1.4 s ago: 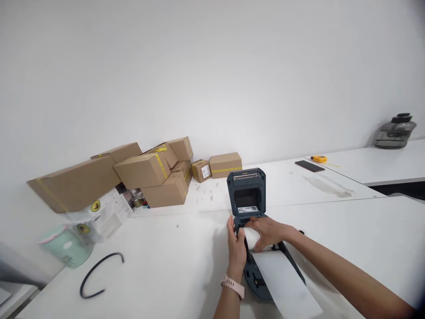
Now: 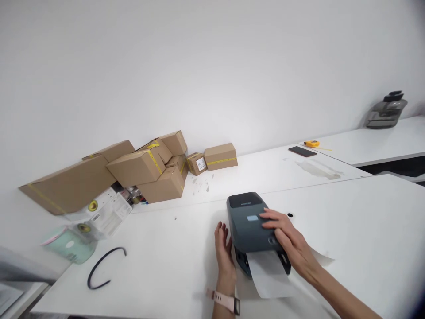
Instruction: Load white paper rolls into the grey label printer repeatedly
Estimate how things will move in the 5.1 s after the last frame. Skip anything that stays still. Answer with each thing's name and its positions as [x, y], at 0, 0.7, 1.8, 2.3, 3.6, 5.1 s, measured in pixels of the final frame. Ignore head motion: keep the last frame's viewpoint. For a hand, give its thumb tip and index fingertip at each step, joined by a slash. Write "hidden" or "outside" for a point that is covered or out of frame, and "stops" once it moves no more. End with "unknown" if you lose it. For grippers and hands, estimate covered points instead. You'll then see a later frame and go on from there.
large white paper roll: hidden hidden hidden hidden [251, 221] [286, 198]
left hand: [221, 227]/[222, 220] [240, 246]/[229, 235] [273, 278]/[274, 294] [241, 280]/[237, 268] [224, 208]/[221, 203] [231, 212]/[219, 206]
right hand: [274, 230]/[262, 228] [275, 244]/[277, 226] [284, 255]/[265, 241] [271, 253]/[260, 239] [257, 180]/[250, 166] [292, 204]/[277, 186]

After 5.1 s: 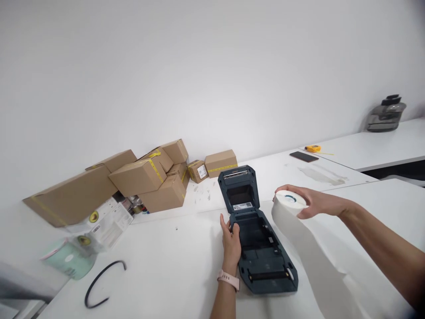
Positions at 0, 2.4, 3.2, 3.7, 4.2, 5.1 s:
large white paper roll: [288, 207] [274, 212] stops
small white paper roll: hidden [255, 240] [254, 233] [253, 230] [255, 244] [255, 244]
left hand: [233, 223]/[221, 216] [235, 223]/[224, 215] [242, 225]/[236, 215] [239, 235]/[241, 224] [273, 283]/[278, 288] [275, 310]/[282, 310]
right hand: [294, 214]/[278, 195] [258, 244]/[255, 243] unknown

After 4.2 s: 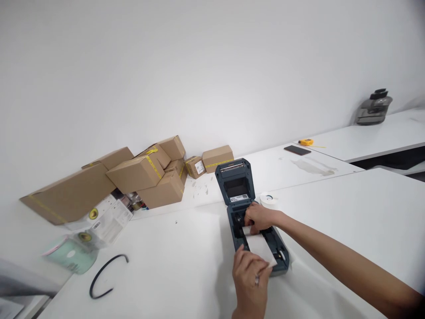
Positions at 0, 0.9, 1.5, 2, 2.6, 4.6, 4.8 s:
grey label printer: [250, 223] [251, 224] [251, 229] [252, 231] [255, 235] [252, 222] [251, 222]
left hand: [267, 264]/[272, 268] [269, 286]/[275, 286] [267, 288]/[275, 287] [261, 275]/[254, 253] [269, 283]/[277, 284] unknown
right hand: [254, 233]/[253, 232] [239, 155]/[230, 162] [270, 246]/[258, 237] [276, 254]/[260, 243] [283, 255]/[267, 237] [245, 155]/[238, 160] [256, 173]/[249, 173]

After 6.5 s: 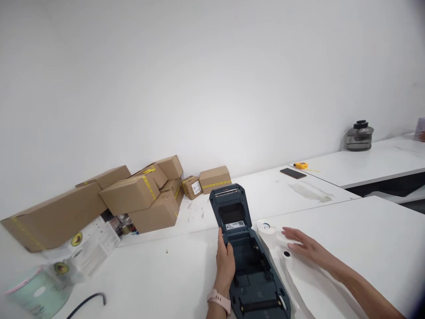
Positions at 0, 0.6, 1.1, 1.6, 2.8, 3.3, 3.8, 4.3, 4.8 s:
grey label printer: [247, 259] [246, 257] [242, 254] [246, 254] [247, 264] [250, 270] [251, 270] [253, 269] [250, 266]
large white paper roll: [267, 232] [263, 227] [244, 252] [245, 256] hidden hidden hidden hidden hidden
right hand: [287, 244]/[279, 230] [268, 236]/[254, 220] [251, 268]/[234, 246] [244, 273]/[233, 248] [267, 270]/[255, 267] [271, 281]/[272, 257] [271, 280]/[276, 259] [274, 282]/[276, 260] [273, 282]/[274, 256]

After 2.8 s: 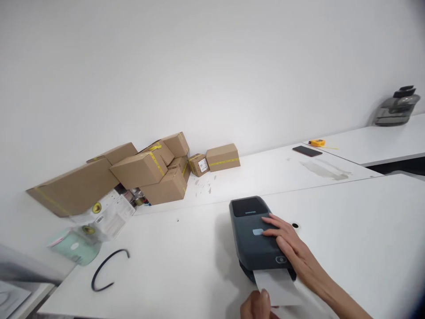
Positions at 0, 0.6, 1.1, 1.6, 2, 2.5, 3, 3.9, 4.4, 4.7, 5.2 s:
right hand: [278, 239]/[264, 235] [279, 247]/[280, 228] [279, 247]/[284, 229] [281, 249]/[284, 230] [281, 249]/[283, 227] [282, 248]/[267, 235] [272, 260]/[260, 242] [278, 265]/[270, 240] [286, 246]/[273, 219] [259, 185]/[251, 175] [251, 163]/[247, 162]

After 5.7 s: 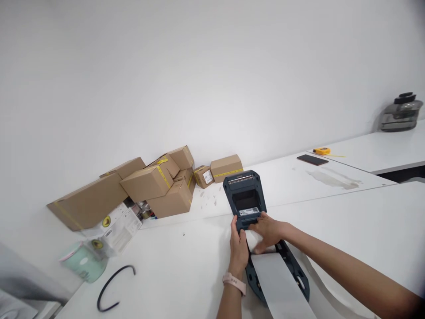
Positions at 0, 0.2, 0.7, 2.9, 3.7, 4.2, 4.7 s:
grey label printer: [260, 239] [259, 239] [263, 244] [262, 245] [261, 245] [262, 246] [265, 253]
large white paper roll: [258, 239] [261, 243] [300, 209] [279, 215] stops
small white paper roll: [305, 243] [305, 243] [305, 243] [260, 237] [263, 251] hidden hidden
left hand: [241, 229]/[236, 217] [241, 228]/[236, 219] [241, 227]/[235, 219] [246, 232]/[244, 224] [279, 307]/[294, 309] unknown
right hand: [257, 254]/[252, 236] [262, 254]/[252, 237] [302, 210]/[285, 194] [258, 250]/[254, 238] [251, 229]/[251, 231] [258, 182]/[250, 186] [289, 276]/[278, 269]

